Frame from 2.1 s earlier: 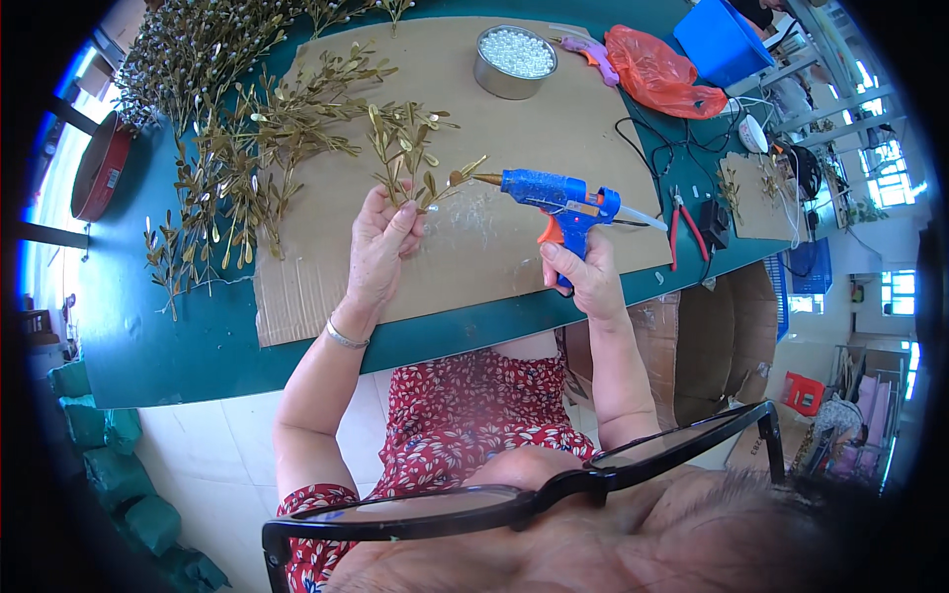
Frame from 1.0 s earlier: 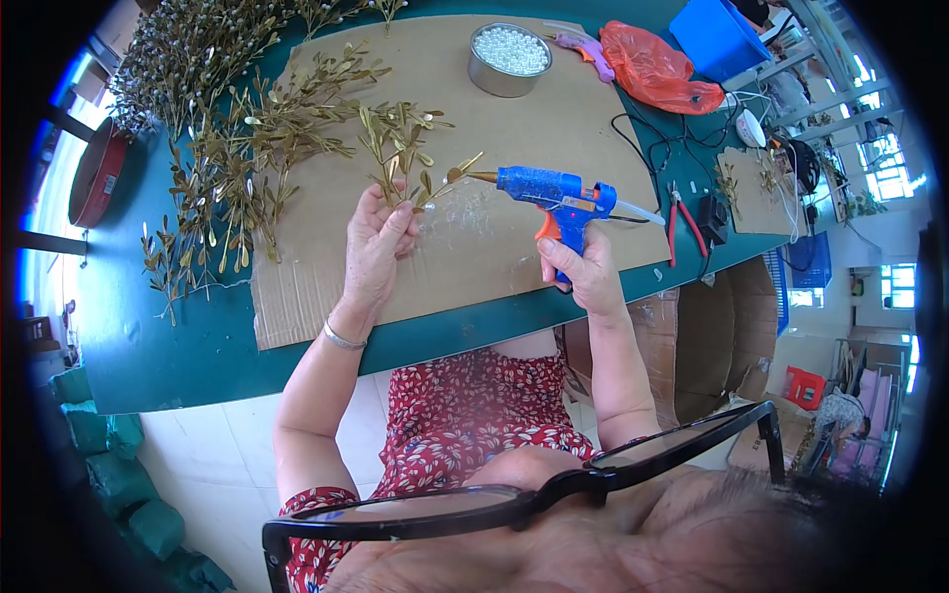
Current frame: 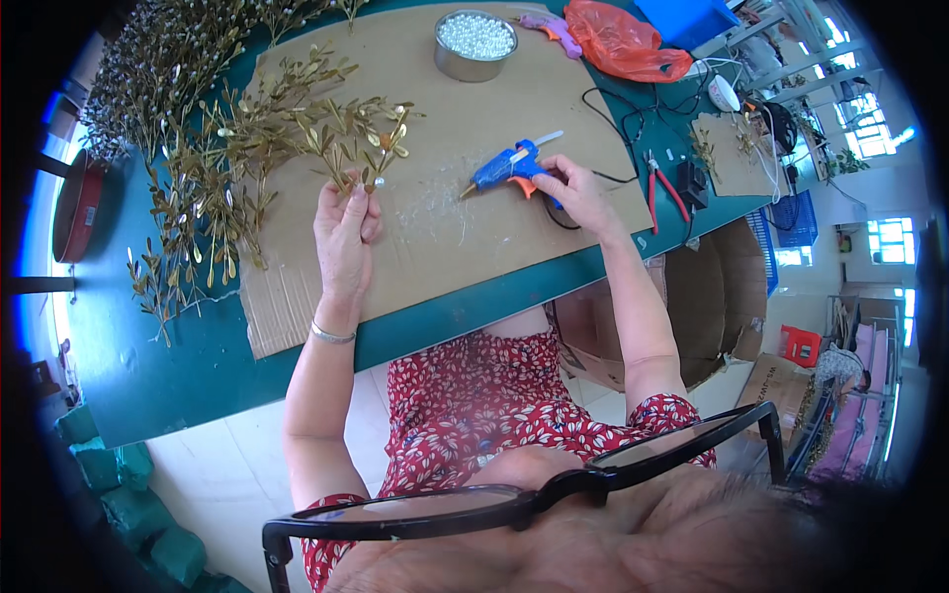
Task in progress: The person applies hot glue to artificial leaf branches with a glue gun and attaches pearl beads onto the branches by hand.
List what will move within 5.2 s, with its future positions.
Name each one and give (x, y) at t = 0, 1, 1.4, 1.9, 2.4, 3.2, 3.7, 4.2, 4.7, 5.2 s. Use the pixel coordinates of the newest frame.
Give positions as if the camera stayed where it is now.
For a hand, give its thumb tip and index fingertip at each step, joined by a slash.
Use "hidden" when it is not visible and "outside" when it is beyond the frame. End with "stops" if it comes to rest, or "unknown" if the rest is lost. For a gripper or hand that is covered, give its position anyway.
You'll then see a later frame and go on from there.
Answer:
gold leaf branch: (356, 151) (357, 150) (379, 160) stops
white pearl bead: hidden (477, 51) (484, 152) (460, 162) (459, 163) (456, 167) (471, 164) (472, 168) stops
left hand: (358, 189)/(356, 174) (365, 192)/(367, 179) (384, 199)/(387, 184) (390, 203)/(389, 184) unknown
right hand: (535, 177)/(534, 171) (487, 56)/(479, 54) (495, 150)/(479, 146) (468, 165)/(458, 156) (461, 171)/(461, 152) (456, 177)/(457, 160) (477, 169)/(470, 156) (478, 174)/(475, 162) (469, 178)/(472, 163) (471, 181)/(476, 166)

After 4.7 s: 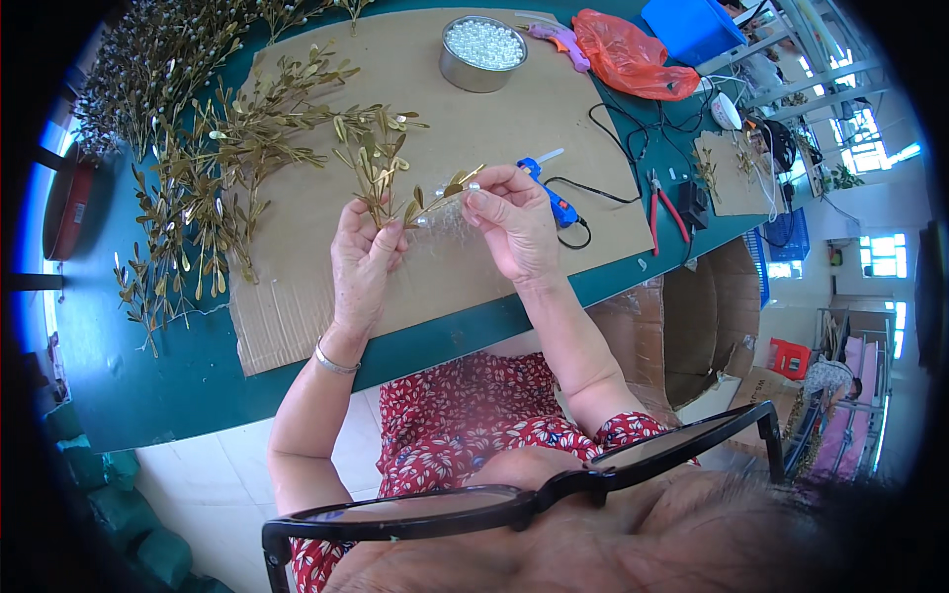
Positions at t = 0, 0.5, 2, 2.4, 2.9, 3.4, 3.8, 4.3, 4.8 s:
gold leaf branch: (380, 172) (383, 176) (379, 170) (377, 170) (376, 169) (374, 169) (373, 163) (363, 157) (368, 156)
white pearl bead: (473, 187) (475, 190) (467, 186) (466, 185) (464, 183) (452, 180) (445, 160) (427, 146) (373, 170)
left hand: (396, 221)/(386, 201) (392, 218)/(377, 198) (389, 216)/(375, 198) (386, 216)/(374, 196) (388, 214)/(374, 197) (383, 217)/(371, 197) (384, 206)/(373, 187) (372, 203)/(375, 183) (367, 209)/(375, 190)
right hand: (474, 197)/(478, 180) (476, 200)/(483, 184) (467, 196)/(472, 183) (471, 195)/(467, 183) (469, 191)/(465, 182) (461, 196)/(457, 183) (435, 228)/(428, 226) (654, 227)/(646, 229) (545, 209)/(546, 202)

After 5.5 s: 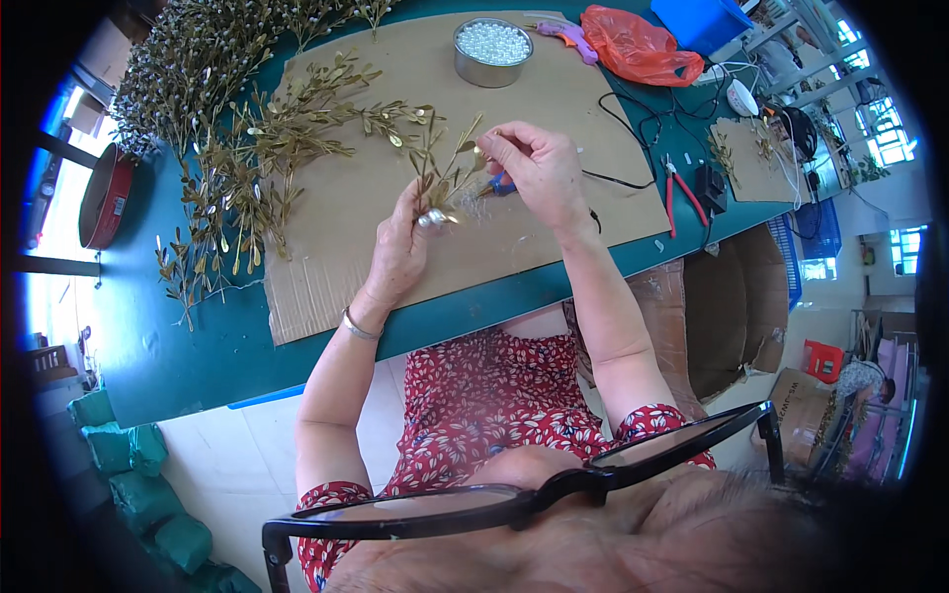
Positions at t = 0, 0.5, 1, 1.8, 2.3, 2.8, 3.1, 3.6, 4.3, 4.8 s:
blue hot glue gun: (509, 181) (509, 181) (509, 181) (509, 181) (509, 181) (509, 181) (524, 171) (496, 171) stops
gold leaf branch: (440, 170) (429, 167) (429, 163) (411, 163) (413, 166) (400, 154) (398, 155) (407, 156) stops
white pearl bead: (434, 216) (433, 208) (413, 200) (373, 210) (331, 178) (330, 150) (328, 154) (353, 154) (362, 158) (366, 157)
left hand: (424, 214)/(427, 183) (426, 205)/(423, 184) (426, 211)/(432, 206) (413, 203)/(416, 180) (403, 208)/(423, 192) (397, 190)/(419, 171) (396, 191)/(410, 170) (414, 197)/(420, 175) stops
right hand: (482, 140)/(479, 143) (479, 142)/(474, 146) (471, 128)/(469, 138) (429, 195)/(430, 194) (426, 212)/(428, 206) (571, 188)/(580, 176) (564, 201)/(563, 189) (534, 219)/(532, 210) stops

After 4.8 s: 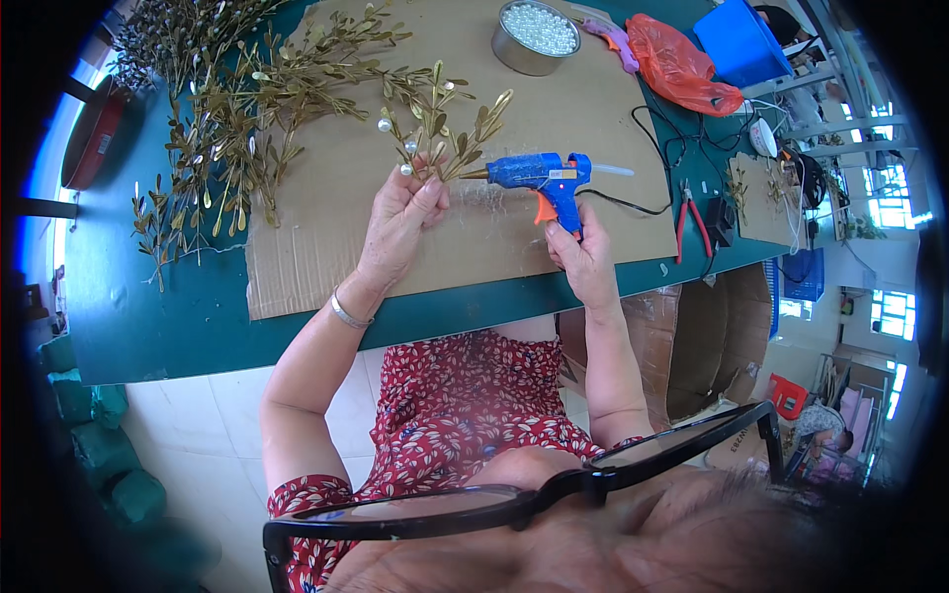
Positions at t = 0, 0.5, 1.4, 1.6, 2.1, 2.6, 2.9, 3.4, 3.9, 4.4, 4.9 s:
gold leaf branch: (436, 132) (437, 134) (409, 116) (403, 116) (407, 121) (424, 131) (427, 133) (431, 135) (440, 140) (451, 143) (455, 141)
white pearl bead: (384, 125) (387, 124) (335, 119) (338, 119) (333, 125) (351, 126) (359, 127) (370, 131) (386, 136) (411, 146) (429, 150)
white pearl bead: hidden hidden hidden hidden (546, 56) (508, 170) (503, 171) (482, 174) (469, 176) stops
left hand: (434, 181)/(439, 157) (434, 182)/(439, 159) (408, 167)/(415, 143) (404, 165)/(411, 142) (407, 169)/(415, 148) (424, 179)/(432, 154) (428, 181)/(438, 157) (433, 186)/(441, 158) (437, 189)/(445, 160) stops
right hand: (550, 224)/(550, 213) (551, 225)/(551, 211) (560, 36)/(560, 33) (535, 30)/(539, 27) (550, 55)/(541, 48) (521, 170)/(508, 163) (517, 171)/(501, 170) (498, 172)/(483, 172) (482, 176)/(473, 177) (480, 181)/(478, 175) (472, 185)/(475, 172)

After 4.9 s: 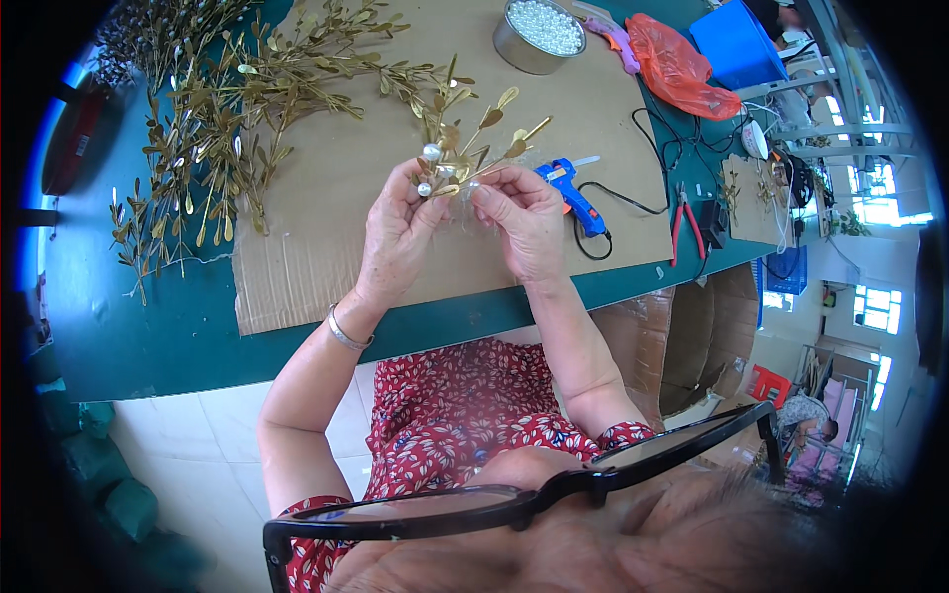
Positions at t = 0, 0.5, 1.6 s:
blue hot glue gun: (559, 179) (559, 179) (564, 150)
gold leaf branch: (460, 144) (432, 131) (426, 129)
white pearl bead: (432, 153) (353, 108) (358, 108)
white pearl bead: (473, 185) (447, 175) (437, 180)
left hand: (445, 192)/(444, 168) (425, 184)/(442, 156) (418, 177)/(442, 158)
right hand: (477, 191)/(480, 177) (557, 198)/(570, 181) (573, 197)/(580, 186)

